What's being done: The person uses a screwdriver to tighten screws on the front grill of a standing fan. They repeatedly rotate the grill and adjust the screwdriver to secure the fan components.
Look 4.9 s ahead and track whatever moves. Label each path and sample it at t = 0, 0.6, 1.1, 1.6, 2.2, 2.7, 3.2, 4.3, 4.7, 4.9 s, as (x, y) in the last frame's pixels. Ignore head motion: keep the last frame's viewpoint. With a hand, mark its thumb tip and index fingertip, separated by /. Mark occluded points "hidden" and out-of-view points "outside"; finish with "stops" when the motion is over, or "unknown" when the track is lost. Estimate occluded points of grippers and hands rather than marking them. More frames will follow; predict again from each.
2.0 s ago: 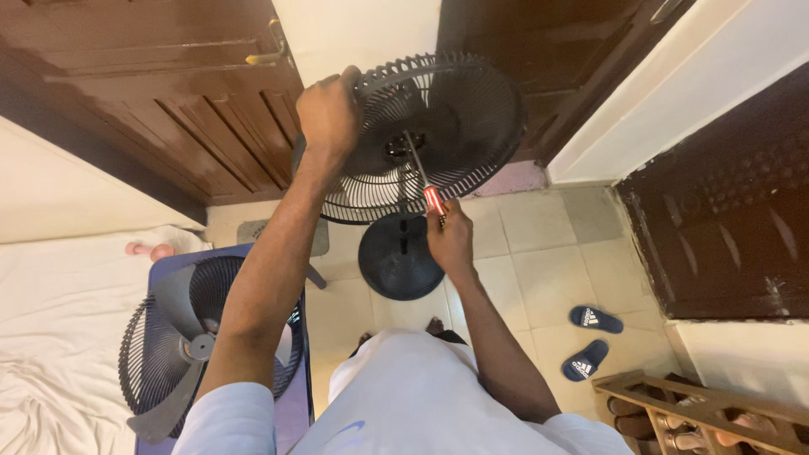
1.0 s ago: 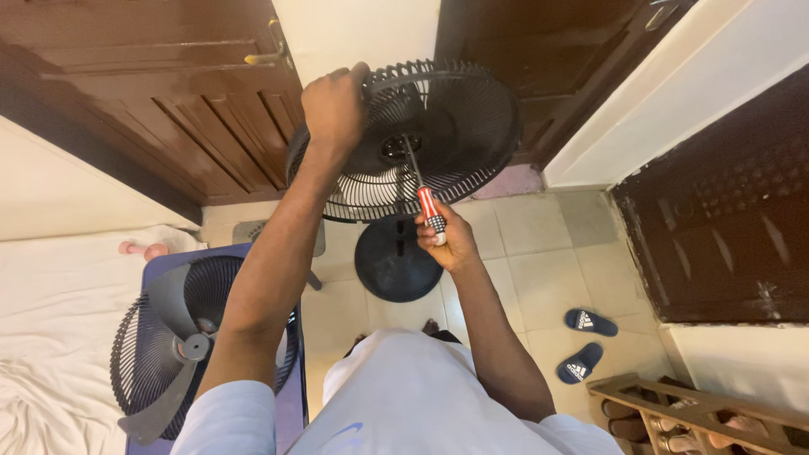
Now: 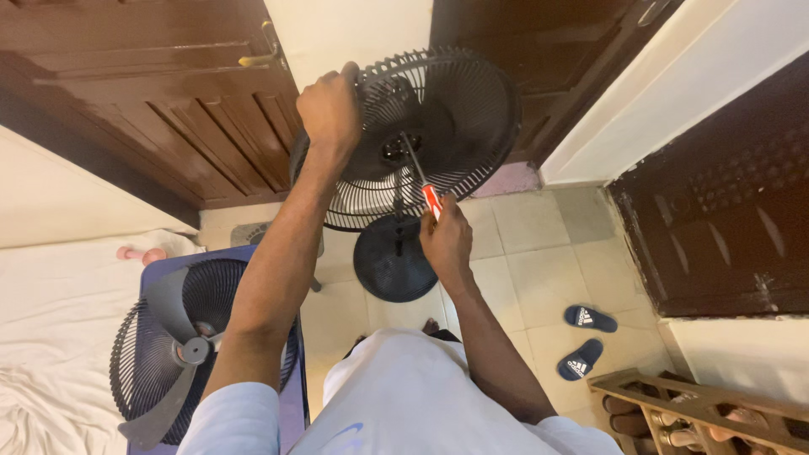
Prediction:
screwdriver with red and white handle: (426, 185) (424, 186) (420, 185) (414, 190) (413, 192) (415, 192) (409, 190) (409, 187) (412, 187) (404, 189)
left hand: (348, 86)/(350, 79) (353, 90)/(349, 81) (365, 98)/(354, 65) (372, 191)/(364, 177) (412, 196)/(417, 201) (411, 196)/(420, 188) (407, 195)/(416, 190) (408, 196)/(408, 183) (413, 196)/(411, 185) (406, 196)/(411, 183)
right hand: (428, 212)/(441, 203) (419, 209)/(439, 204) (432, 198)/(426, 202) (419, 209)/(420, 216) (431, 215)/(420, 216) (431, 213)/(414, 219) (426, 217)/(401, 225) (426, 215)/(404, 225) (414, 220)/(415, 225) (407, 223)/(400, 227)

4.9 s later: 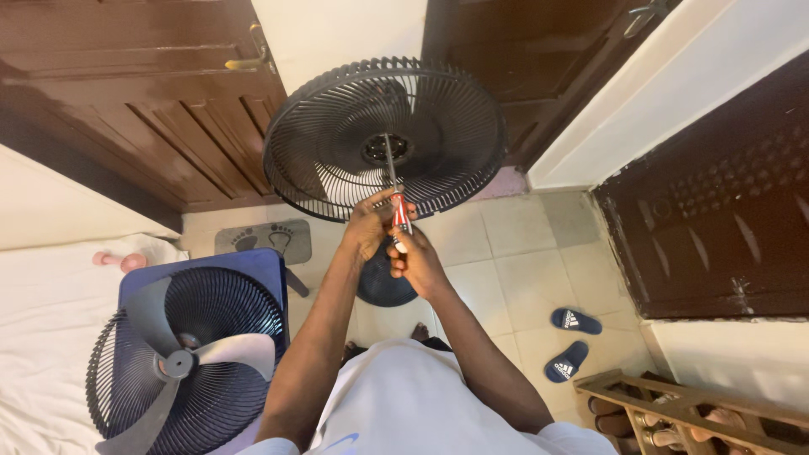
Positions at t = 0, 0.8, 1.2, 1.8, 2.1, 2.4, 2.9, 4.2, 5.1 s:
screwdriver with red and white handle: (396, 193) (397, 197) (400, 196) (403, 189) (404, 190) (400, 191) (403, 203) (392, 289) outside
left hand: (397, 201)/(402, 188) (393, 205)/(401, 198) (390, 207)/(401, 212) (389, 205)/(400, 205) (389, 204)/(402, 205) (391, 206)/(402, 209) (394, 208)/(404, 208) (356, 270)/(354, 256) outside
right hand: (398, 228)/(391, 232) (395, 215)/(389, 224) (403, 203)/(395, 217) (399, 202)/(398, 205) (404, 196)/(396, 205) (404, 195)/(393, 207) (399, 214)/(395, 213) (400, 304)/(401, 301) outside

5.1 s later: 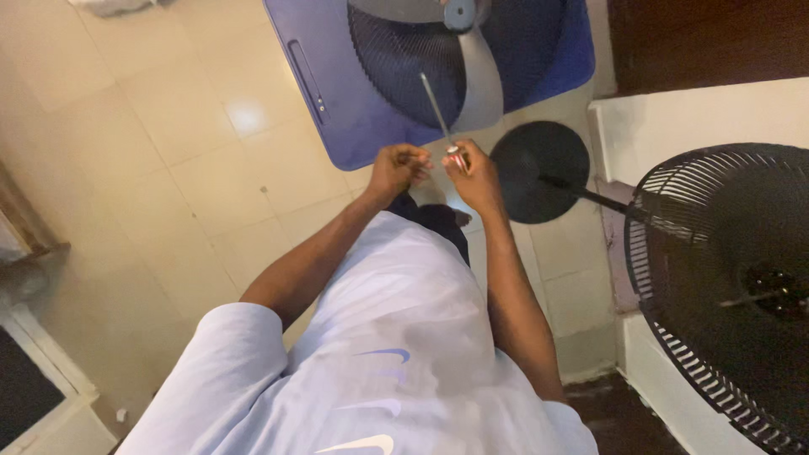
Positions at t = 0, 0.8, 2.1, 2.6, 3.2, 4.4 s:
screwdriver with red and white handle: (446, 134) (425, 167) (549, 178) (607, 223) (633, 272) (671, 327)
small metal screw: hidden (342, 118) (536, 90) (617, 121) (746, 259) (791, 286)
left hand: (424, 157)/(426, 155) (345, 123)/(343, 125) (535, 82)/(540, 77) (626, 113)/(629, 98) (762, 251)/(777, 228) outside/(807, 267)
right hand: (445, 160)/(451, 148) (428, 187)/(433, 178) (541, 207)/(555, 184) (586, 251)/(618, 233) (606, 284)/(636, 270) (643, 338)/(682, 331)

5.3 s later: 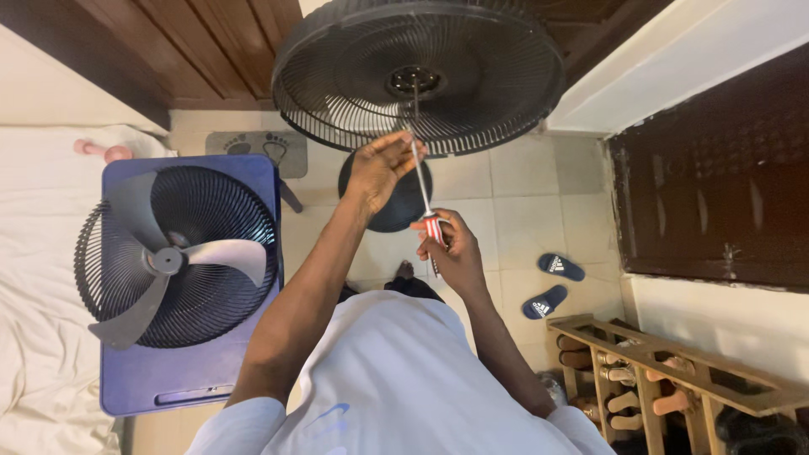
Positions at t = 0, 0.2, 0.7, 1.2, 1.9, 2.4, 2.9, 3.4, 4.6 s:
screwdriver with red and white handle: (426, 206) (441, 185) (447, 148) (446, 143) (446, 127) stops
black standing fan head with rear grill: (417, 76) (417, 76) (417, 76) (417, 76) (404, 61) stops
small metal screw: (412, 139) (433, 111) (439, 81) (440, 75) (427, 66) hidden hidden hidden hidden
left hand: (403, 139)/(410, 135) (407, 133)/(410, 126) (421, 103)/(418, 115) (424, 105)/(414, 126) (412, 101)/(409, 114) (415, 117)/(419, 118) (448, 134)/(447, 133) (445, 131)/(443, 123) (443, 130)/(441, 117)
right hand: (426, 236)/(429, 212) (435, 215)/(444, 192) (441, 174)/(448, 155) (440, 168)/(449, 150) (446, 158)/(471, 144) (450, 149)/(450, 157) (461, 151)/(445, 153) (470, 153)/(450, 163) (465, 156)/(451, 160)

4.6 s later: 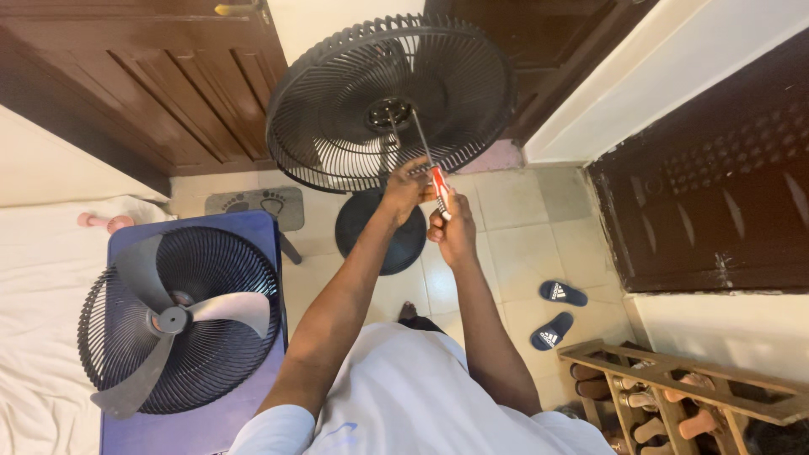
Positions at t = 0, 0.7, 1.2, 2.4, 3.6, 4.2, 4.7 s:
left hand: (432, 170)/(429, 158) (378, 151)/(373, 143) (275, 116)/(265, 90) (409, 175)/(407, 164) (443, 168)/(433, 157) (430, 166)/(427, 155) (430, 168)/(422, 149)
right hand: (454, 192)/(442, 196) (440, 195)/(447, 195) (440, 194)/(449, 194) (464, 186)/(440, 190) (452, 193)/(465, 191) (462, 188)/(443, 196) (455, 187)/(442, 198)

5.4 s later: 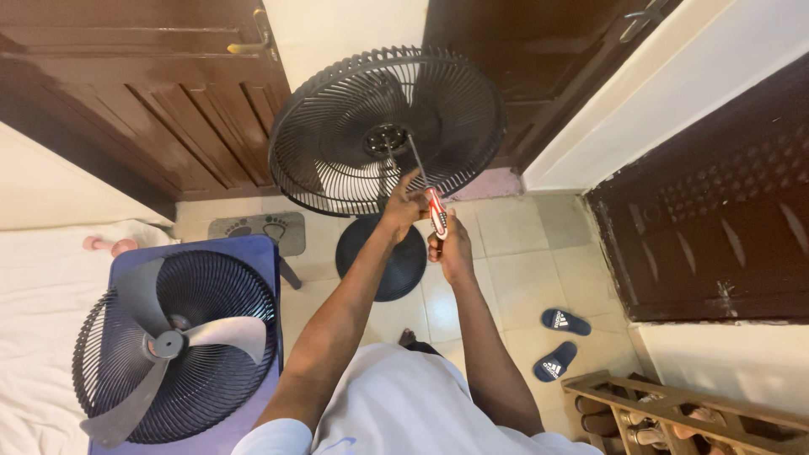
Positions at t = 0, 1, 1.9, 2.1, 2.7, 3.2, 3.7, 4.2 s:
left hand: (429, 195)/(418, 170) (433, 194)/(420, 180) (435, 194)/(423, 183) (427, 194)/(430, 187) stops
right hand: (449, 209)/(431, 218) (427, 218)/(449, 214) (424, 223)/(442, 219) (444, 213)/(437, 224) (443, 213)/(436, 224) (448, 210)/(441, 222) (451, 207)/(443, 215) (447, 210)/(446, 216)

